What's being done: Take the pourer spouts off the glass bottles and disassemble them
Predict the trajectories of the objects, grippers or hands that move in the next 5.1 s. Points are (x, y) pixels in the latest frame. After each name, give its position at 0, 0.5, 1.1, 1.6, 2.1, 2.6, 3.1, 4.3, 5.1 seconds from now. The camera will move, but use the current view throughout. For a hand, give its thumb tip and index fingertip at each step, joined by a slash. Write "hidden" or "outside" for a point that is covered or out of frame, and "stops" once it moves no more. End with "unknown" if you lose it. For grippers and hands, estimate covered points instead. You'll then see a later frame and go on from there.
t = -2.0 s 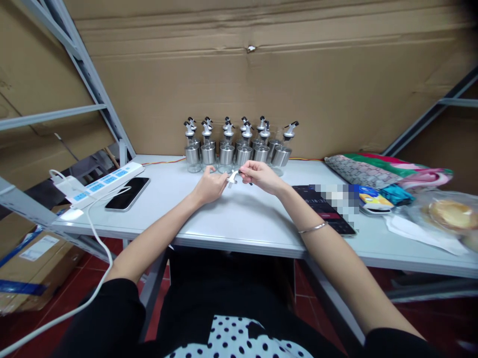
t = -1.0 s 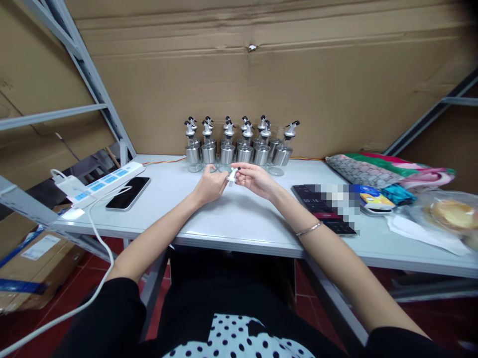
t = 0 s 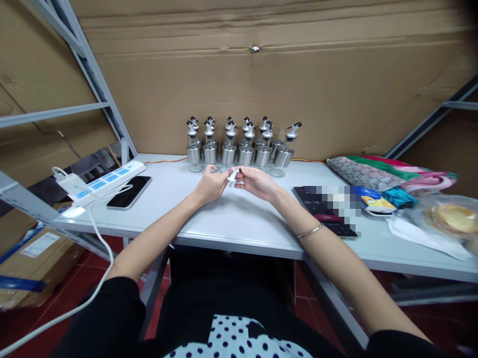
silver pourer spout body: (233, 176) (241, 170) (233, 190) (233, 183) (238, 176) (244, 167) (239, 168) (238, 173) (232, 168)
black spout stopper: hidden (209, 191) (216, 189) (226, 178) (230, 173) (232, 173) (234, 175) (233, 180) (229, 176)
black spout lever cap: (239, 170) hidden hidden hidden hidden (250, 183) (251, 184) hidden (248, 178)
left hand: (228, 178)/(230, 178) (216, 170)/(211, 177) (225, 177)/(220, 179) (224, 171)/(224, 173) (228, 178)/(226, 179) (229, 178)/(227, 178) (230, 180)/(228, 180) (228, 184)/(238, 171) (224, 181)/(229, 170)
right hand: (237, 167)/(232, 171) (239, 164)/(235, 168) (228, 178)/(228, 185) (231, 171)/(229, 178) (238, 166)/(234, 173) (246, 158)/(240, 165) (242, 161)/(238, 166) (238, 165)/(236, 170) (230, 179)/(229, 179)

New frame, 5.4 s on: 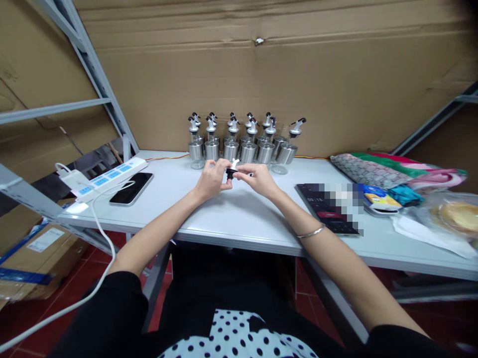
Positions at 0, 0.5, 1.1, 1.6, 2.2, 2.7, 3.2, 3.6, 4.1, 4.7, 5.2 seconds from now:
silver pourer spout body: (235, 164) (234, 165) (234, 173) hidden hidden hidden hidden (237, 165) (234, 166) (235, 174) (230, 175)
black spout lever cap: (250, 175) (251, 177) hidden hidden hidden hidden hidden hidden (253, 178) (251, 179) (240, 164)
left hand: (225, 179)/(232, 167) (226, 177)/(232, 167) (229, 175)/(230, 167) (229, 179)/(224, 181) (229, 181)/(224, 184) (230, 182)/(224, 185) (230, 182)/(223, 185) (233, 177)/(235, 167) (235, 178)/(239, 172) (230, 182)/(237, 174) (226, 182)/(231, 177)
right hand: (233, 175)/(232, 177) (232, 179)/(232, 180) (233, 175)/(235, 169) (232, 178)/(230, 169) (234, 183)/(232, 174) (238, 183)/(233, 176) (238, 182)/(235, 177) (236, 177)/(242, 168) (248, 166)/(244, 162) (257, 183)/(256, 183) (241, 167)/(247, 167)

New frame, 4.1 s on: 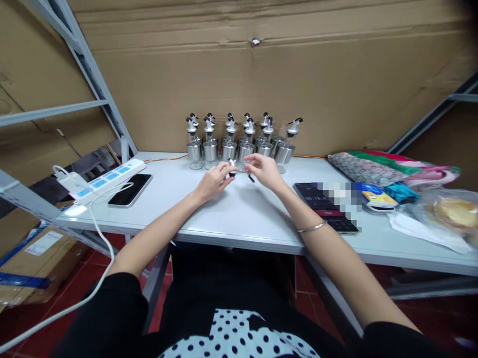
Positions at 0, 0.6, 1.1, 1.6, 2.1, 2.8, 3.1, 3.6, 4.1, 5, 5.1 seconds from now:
silver pourer spout body: (232, 166) (234, 174) stops
black spout lever cap: (251, 178) (249, 179) (238, 165) (234, 165) stops
left hand: (233, 178)/(237, 172) (228, 183)/(235, 175) (225, 183)/(229, 177) (225, 182)/(229, 173) (226, 181)/(231, 168) stops
right hand: (246, 166)/(242, 162) (255, 183)/(254, 183) (239, 167)/(245, 167) (236, 171)/(243, 170) (234, 173)/(241, 171) (233, 177)/(239, 173) (234, 178)/(239, 173) (238, 172)/(235, 169) (235, 175)/(232, 173) (235, 173)/(234, 170) (236, 173)/(236, 169)

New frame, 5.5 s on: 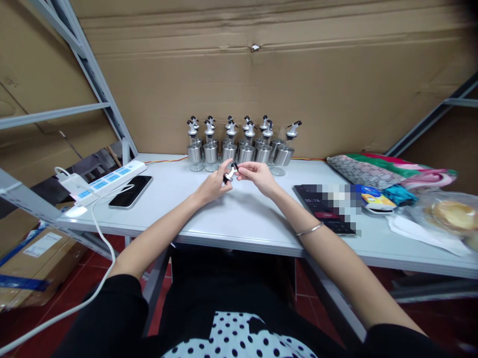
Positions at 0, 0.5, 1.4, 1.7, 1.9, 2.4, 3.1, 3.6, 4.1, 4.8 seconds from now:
silver pourer spout body: (230, 175) (230, 176) (230, 181) (231, 179) (231, 177) (235, 180) (282, 109) (285, 100) (289, 90) (244, 152)
black spout lever cap: (235, 166) (234, 169) (235, 173) (234, 172) (236, 169) (239, 174) (276, 108) (280, 97) (285, 87) (245, 148)
steel-sleeved glass bottle: (276, 150) (276, 150) (276, 150) (276, 150) (276, 150) (276, 150) (276, 150) (274, 152) (280, 114) (240, 179)
left hand: (227, 183)/(232, 159) (226, 183)/(236, 162) (226, 188)/(235, 168) (228, 188)/(235, 165) (228, 186)/(236, 162) (230, 187)/(238, 170) (238, 197)/(242, 189) (237, 196)/(241, 189) (237, 196)/(241, 182) (243, 200)/(238, 180)
right hand: (238, 170)/(237, 168) (237, 173)/(237, 171) (237, 179)/(232, 177) (234, 179)/(230, 176) (232, 180)/(233, 176) (239, 171)/(236, 175) (270, 110)/(272, 111) (274, 134)/(275, 133) (282, 84)/(277, 89) (238, 157)/(233, 159)

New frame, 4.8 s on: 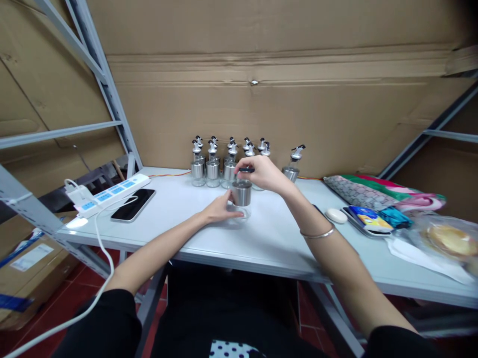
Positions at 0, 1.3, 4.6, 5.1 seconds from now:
silver pourer spout body: (245, 171) (245, 174) (279, 147) (279, 147)
black spout lever cap: (246, 168) hidden (284, 141) (284, 141)
steel-sleeved glass bottle: (241, 196) (241, 202) (274, 168) (274, 168)
steel-sleeved glass bottle with spout: (290, 175) (290, 175) (278, 176) (279, 176)
left hand: (244, 217)/(239, 197) (242, 218)/(240, 203) (259, 234)/(273, 218) (248, 190)/(248, 173)
right hand: (239, 176)/(235, 177) (237, 154)/(243, 169) (270, 185)/(275, 182) (243, 185)/(240, 185)

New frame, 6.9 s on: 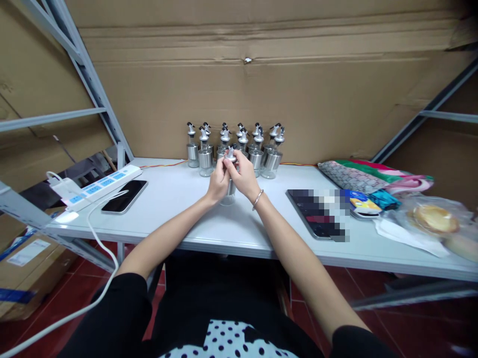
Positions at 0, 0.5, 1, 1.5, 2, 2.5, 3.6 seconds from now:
silver and black pourer spout: (231, 157) (228, 160) (229, 160) (230, 159) (234, 159) (239, 156) (251, 148)
left hand: (231, 164)/(231, 158) (230, 167)/(227, 158) (230, 167)/(228, 158) (231, 167)/(228, 159) (234, 169)/(233, 165) (236, 170)/(234, 163) (238, 172)/(238, 162)
right hand: (225, 160)/(225, 157) (222, 163)/(224, 162) (222, 163)/(224, 164) (225, 163)/(224, 160) (230, 160)/(229, 159) (235, 157)/(234, 159) (255, 146)/(246, 155)

